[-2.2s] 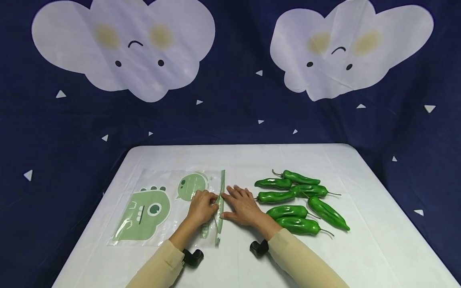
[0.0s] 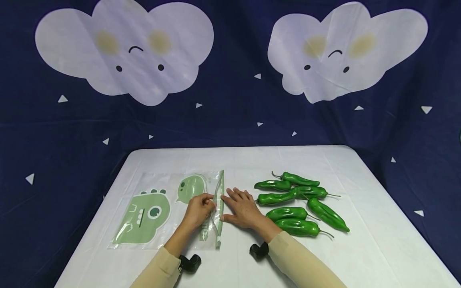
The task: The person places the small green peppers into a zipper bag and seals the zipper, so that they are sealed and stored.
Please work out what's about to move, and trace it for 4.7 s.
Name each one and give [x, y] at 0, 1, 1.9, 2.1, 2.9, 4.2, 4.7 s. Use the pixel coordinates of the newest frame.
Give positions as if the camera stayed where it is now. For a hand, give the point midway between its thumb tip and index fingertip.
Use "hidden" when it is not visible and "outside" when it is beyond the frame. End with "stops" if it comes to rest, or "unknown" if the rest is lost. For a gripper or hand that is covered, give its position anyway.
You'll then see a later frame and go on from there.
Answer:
left hand: [215, 201] [215, 200] [211, 200] [210, 200] [209, 197] [203, 194] [203, 193]

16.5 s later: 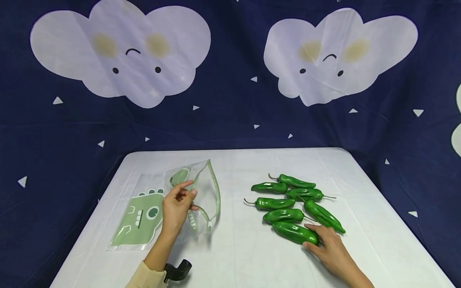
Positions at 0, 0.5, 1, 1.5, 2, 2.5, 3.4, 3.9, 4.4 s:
small green pepper: [295, 233] [297, 233] [298, 233] [297, 234] [296, 231] [292, 224] [272, 216] [259, 210] [243, 206]
right hand: [304, 235] [309, 237] [311, 239] [311, 239] [310, 237] [308, 230] [285, 220] [271, 213] [256, 206]

